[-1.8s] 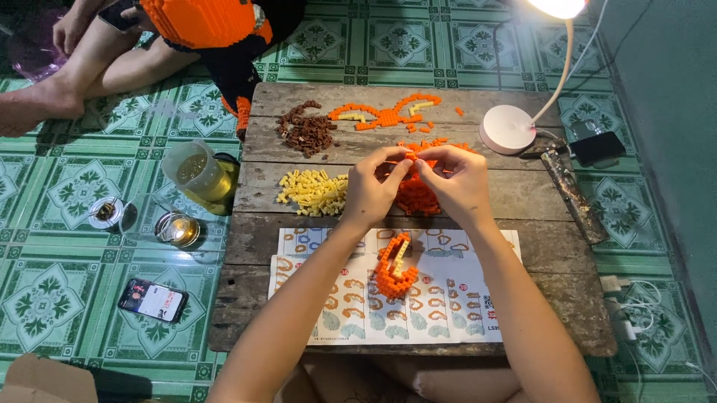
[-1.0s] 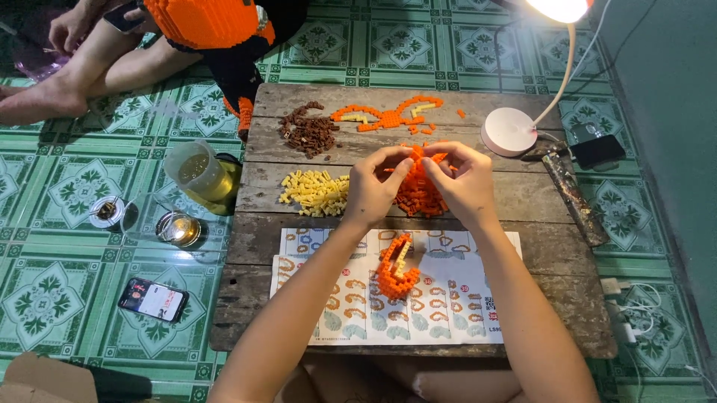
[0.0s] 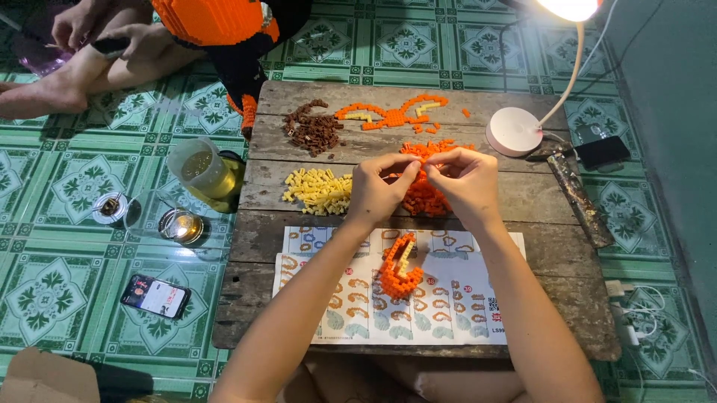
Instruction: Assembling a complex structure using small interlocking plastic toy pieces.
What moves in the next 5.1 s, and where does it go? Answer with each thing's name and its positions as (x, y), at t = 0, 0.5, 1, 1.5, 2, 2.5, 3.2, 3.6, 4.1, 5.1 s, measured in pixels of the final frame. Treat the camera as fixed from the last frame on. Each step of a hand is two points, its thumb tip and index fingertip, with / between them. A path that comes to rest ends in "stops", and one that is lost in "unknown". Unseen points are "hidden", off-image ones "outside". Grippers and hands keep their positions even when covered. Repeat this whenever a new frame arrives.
right hand: (422, 168)/(429, 158) (425, 167)/(431, 161) (425, 164)/(430, 155) (429, 157)/(431, 147) (434, 159)/(431, 150) (427, 164)/(426, 153) (421, 166)/(421, 162) (422, 166)/(422, 160) (423, 171)/(422, 164) (426, 177)/(420, 166)

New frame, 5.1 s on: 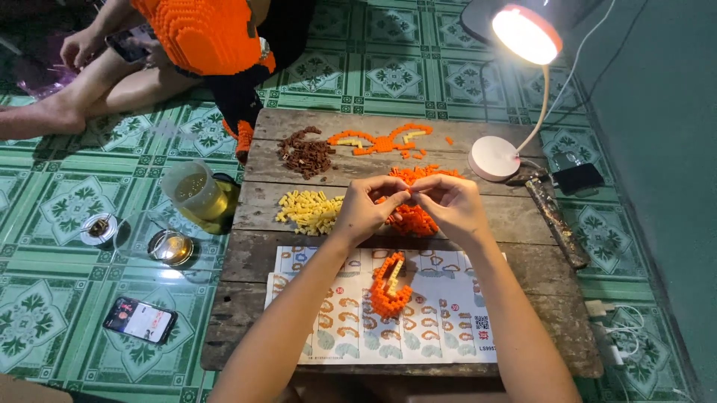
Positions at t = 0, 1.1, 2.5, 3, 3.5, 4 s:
right hand: (417, 199)/(411, 188) (421, 195)/(419, 185) (413, 190)/(408, 181) (415, 187)/(413, 177) (413, 188)/(412, 178) (428, 186)/(427, 182)

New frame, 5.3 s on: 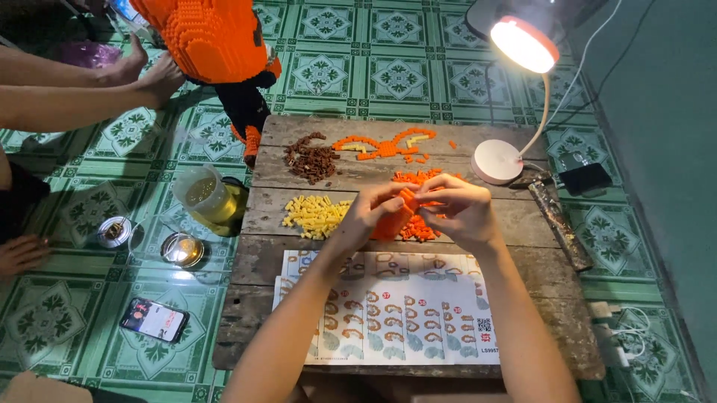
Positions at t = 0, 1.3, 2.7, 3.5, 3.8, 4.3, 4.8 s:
orange and yellow curved block assembly: (391, 216) (387, 196) (398, 204) (399, 202) (398, 201) (392, 199) (397, 203)
left hand: (405, 198)/(418, 190) (392, 173)/(401, 175) (399, 184)/(409, 191) (405, 186)/(405, 198) (403, 185)/(403, 198) (396, 175)/(406, 192) (406, 181)/(407, 199)
right hand: (419, 209)/(417, 196) (422, 190)/(410, 165) (400, 209)/(402, 168) (404, 202)/(398, 170) (404, 198)/(393, 173) (412, 204)/(421, 155) (412, 206)/(403, 167)

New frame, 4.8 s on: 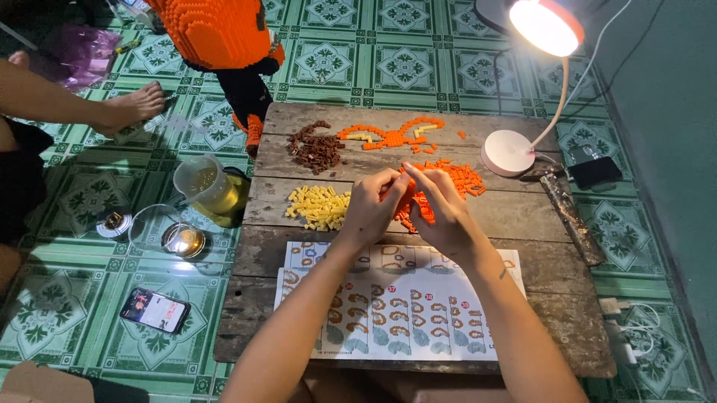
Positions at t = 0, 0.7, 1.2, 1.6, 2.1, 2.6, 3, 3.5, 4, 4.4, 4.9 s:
orange and yellow curved block assembly: (399, 199) (397, 202) (390, 207) (391, 207) (391, 199) (392, 202) (394, 206) (412, 296) (412, 288) stops
thin orange block loop: hidden hidden hidden hidden hidden hidden (437, 167) (445, 157) (401, 166) (395, 173) (394, 177)
left hand: (408, 177)/(408, 196) (400, 170)/(403, 196) (396, 169)/(397, 201) (395, 175)/(402, 200) (398, 151)/(387, 165) (397, 153)/(384, 176) (393, 165)/(406, 185) (439, 258)/(423, 261) (403, 174)/(397, 167) (405, 177)/(399, 170) (404, 179)/(400, 175)
right hand: (414, 202)/(405, 162) (415, 205)/(394, 170) (411, 209)/(398, 202) (412, 206)/(400, 202) (396, 216)/(396, 181) (399, 212)/(389, 186) (454, 173)/(446, 152) (444, 165)/(458, 146) (415, 176)/(419, 140) (410, 183)/(413, 161) (411, 187)/(413, 163)

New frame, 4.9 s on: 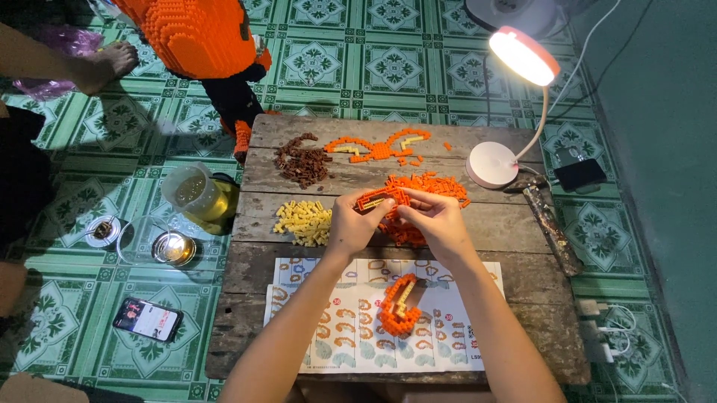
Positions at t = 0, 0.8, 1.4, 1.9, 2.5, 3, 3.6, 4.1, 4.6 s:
thin orange block loop: (382, 199) (410, 199) (413, 205) (371, 208) (369, 293) stops
small yellow block piece: hidden hidden hidden hidden (405, 196) (401, 202) (390, 204) stops
left hand: (392, 203)/(388, 198) (393, 199)/(392, 194) (398, 206)/(401, 200) (349, 176)/(364, 177) (377, 245)/(387, 245) (393, 206)/(396, 200) (385, 208)/(389, 201) (392, 207)/(392, 200) (388, 205)/(386, 194)
right hand: (398, 210)/(401, 186) (400, 207)/(409, 190) (415, 206)/(404, 195) (435, 188)/(427, 177) (412, 201)/(411, 189) (405, 205)/(403, 193) (403, 206)/(400, 194) stops

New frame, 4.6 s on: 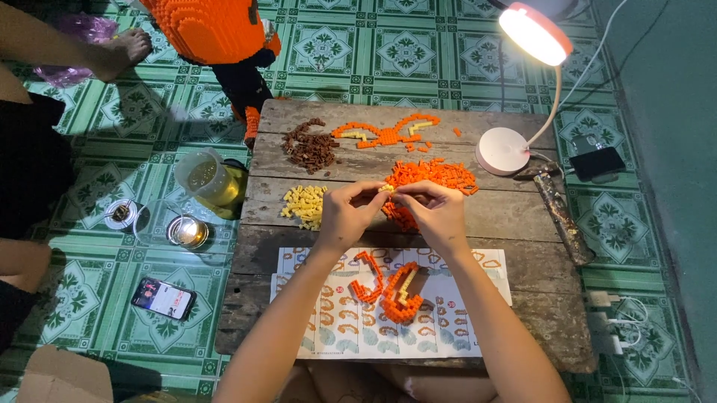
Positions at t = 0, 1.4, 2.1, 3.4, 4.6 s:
thin orange block loop: (367, 280) (367, 280) (390, 188) (377, 194) (379, 190)
left hand: (385, 194)/(383, 183) (332, 192)/(330, 191) (350, 198)/(378, 161) (389, 200)/(381, 177) (386, 199)/(383, 191)
right hand: (397, 195)/(395, 188) (375, 235)/(371, 229) (411, 186)/(409, 176) (405, 198)/(399, 195) (403, 209)/(401, 208)

